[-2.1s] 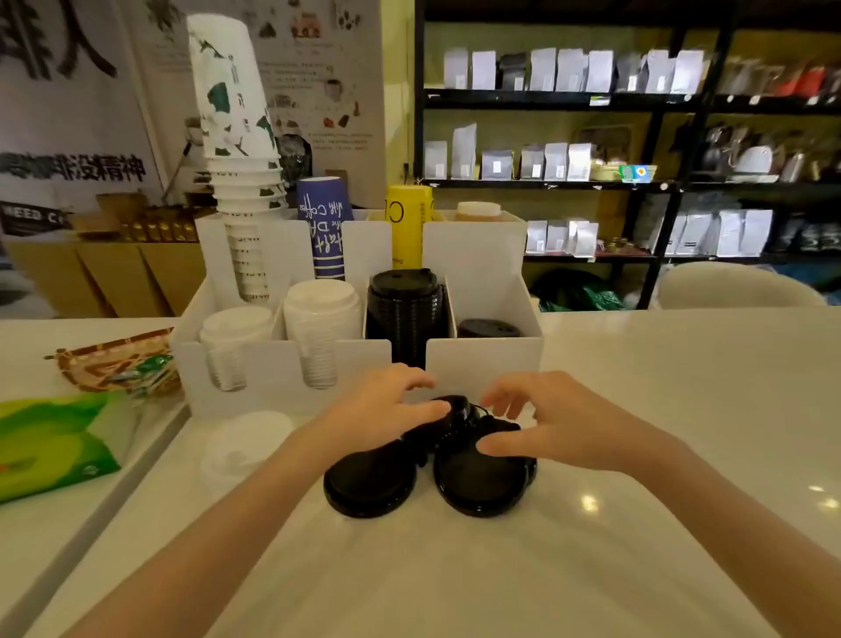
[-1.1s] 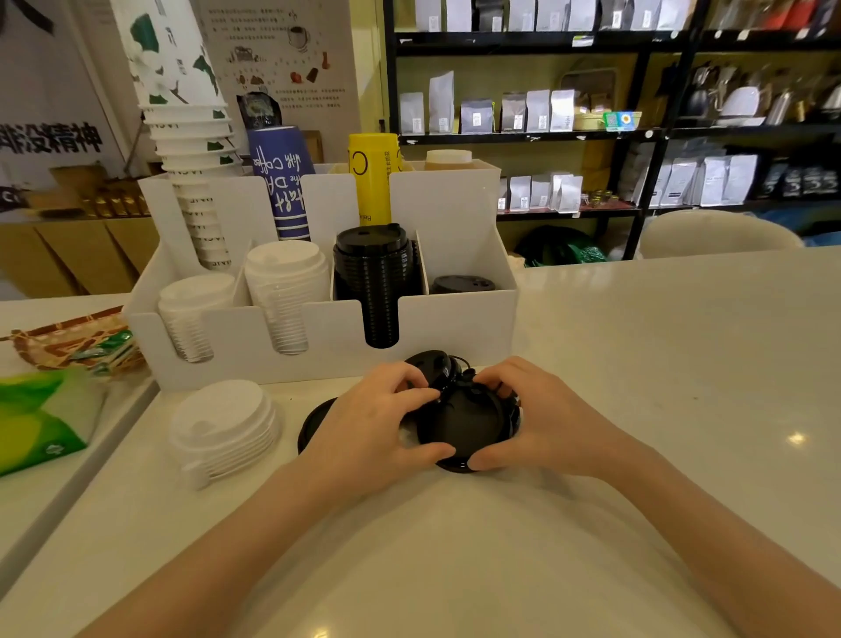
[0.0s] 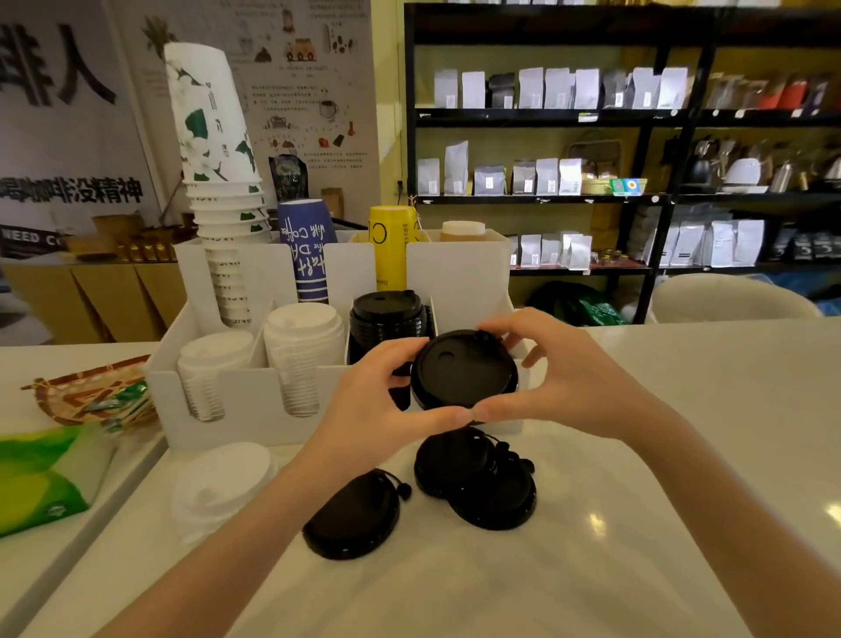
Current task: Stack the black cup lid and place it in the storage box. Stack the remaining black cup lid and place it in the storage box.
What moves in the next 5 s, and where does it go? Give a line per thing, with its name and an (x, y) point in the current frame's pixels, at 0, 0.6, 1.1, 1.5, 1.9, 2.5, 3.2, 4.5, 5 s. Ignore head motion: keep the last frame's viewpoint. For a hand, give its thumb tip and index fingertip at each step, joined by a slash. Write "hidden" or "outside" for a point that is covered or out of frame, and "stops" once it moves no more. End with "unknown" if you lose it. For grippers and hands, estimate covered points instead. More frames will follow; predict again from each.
black cup lid: (464, 370) (399, 272) (387, 292) (383, 297) (385, 299) (389, 303) (389, 303) hidden hidden
black cup lid: (455, 460) (455, 460) (455, 460) (455, 460) (455, 460) (455, 460) (455, 452) (386, 290) (384, 297)
left hand: (477, 416)/(447, 335) (403, 296)/(380, 260) (386, 299)/(381, 273) (379, 301)/(373, 276) (385, 304)/(383, 292) (431, 307)/(443, 289) (456, 499)/(471, 442) (400, 307)/(377, 262) (390, 308)/(375, 272)
right hand: (467, 404)/(464, 319) (406, 293)/(431, 230) (396, 303)/(417, 256) (391, 305)/(411, 264) (390, 309)/(411, 273) (459, 381)/(458, 339) (461, 482)/(476, 434) (409, 301)/(405, 271) (403, 309)/(406, 278)

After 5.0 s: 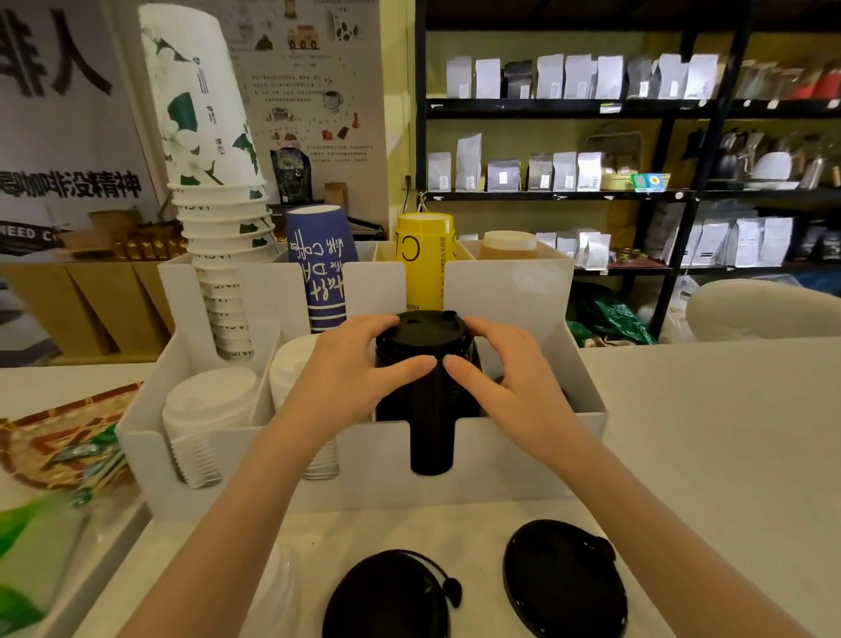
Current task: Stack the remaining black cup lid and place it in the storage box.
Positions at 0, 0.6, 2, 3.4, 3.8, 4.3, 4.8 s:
black cup lid: (564, 580) (564, 580) (564, 561) (427, 320) (424, 324) stops
left hand: (433, 351)/(408, 300) (445, 353)/(426, 311) (572, 629)/(569, 513) (422, 348)/(409, 300) (414, 343)/(407, 302) (413, 345)/(406, 301) (386, 319)/(396, 292)
right hand: (448, 353)/(450, 309) (458, 395)/(471, 321) outside/(593, 543) (451, 351)/(459, 304) (453, 360)/(460, 315) (452, 366)/(462, 321) (449, 488)/(455, 404)

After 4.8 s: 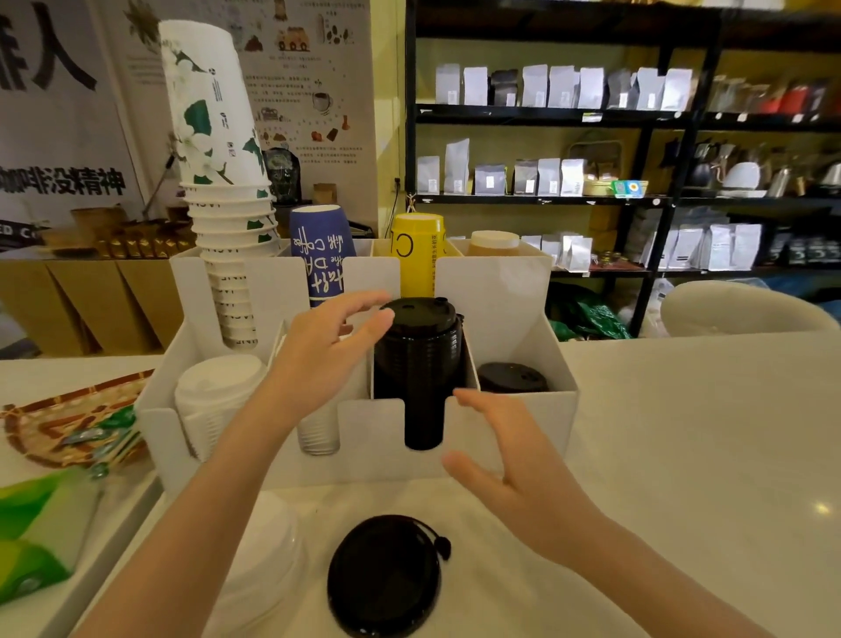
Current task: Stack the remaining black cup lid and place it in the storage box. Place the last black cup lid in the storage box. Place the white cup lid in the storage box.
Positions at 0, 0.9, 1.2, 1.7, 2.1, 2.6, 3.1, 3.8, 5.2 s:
black cup lid: (384, 575) (391, 553) (395, 549) (410, 422) (410, 306) (419, 298) (421, 309) stops
left hand: (386, 304)/(394, 282) (410, 632)/(398, 522) outside/(403, 517) (464, 497)/(419, 386) (445, 337)/(403, 264) (443, 315)/(412, 266) (442, 315)/(415, 274) (437, 334)/(411, 282) (260, 627)/(219, 489)
right hand: (441, 450)/(446, 380) outside/(416, 546) (421, 622)/(419, 543) (452, 476)/(448, 401) (452, 327)/(445, 283) (446, 309)/(442, 275) (444, 317)/(437, 295) (438, 327)/(439, 298) (248, 624)/(268, 484)

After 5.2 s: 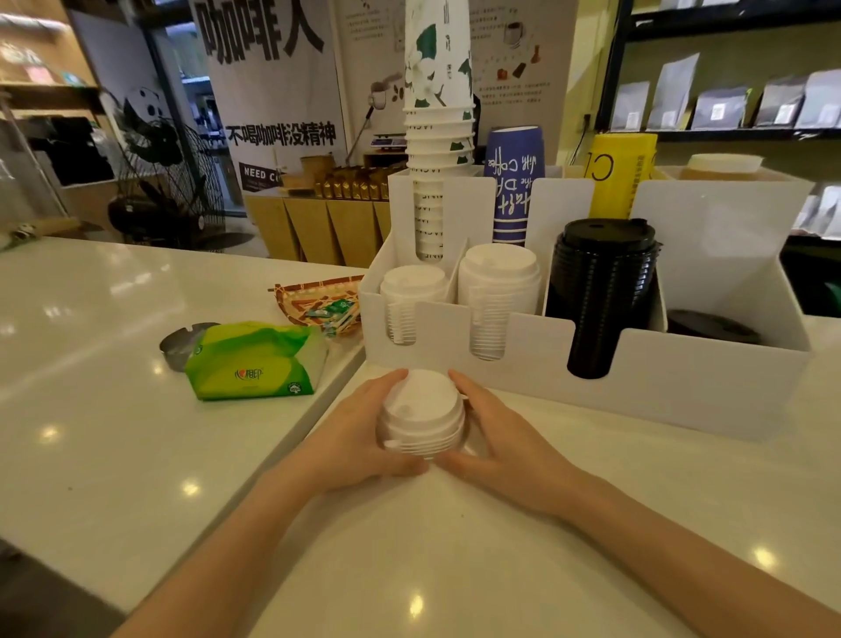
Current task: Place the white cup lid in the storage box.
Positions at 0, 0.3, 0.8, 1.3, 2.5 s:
stack of white cup lids: (422, 412) (422, 405) (406, 282) (421, 252) (426, 277)
left hand: (432, 462)/(410, 359) (436, 451)/(409, 353) (411, 314)/(386, 228) (420, 267)/(401, 216) (422, 288)/(412, 240)
right hand: (426, 453)/(446, 364) (425, 443)/(437, 363) (409, 296)/(423, 233) (427, 222)/(424, 208) (435, 251)/(436, 249)

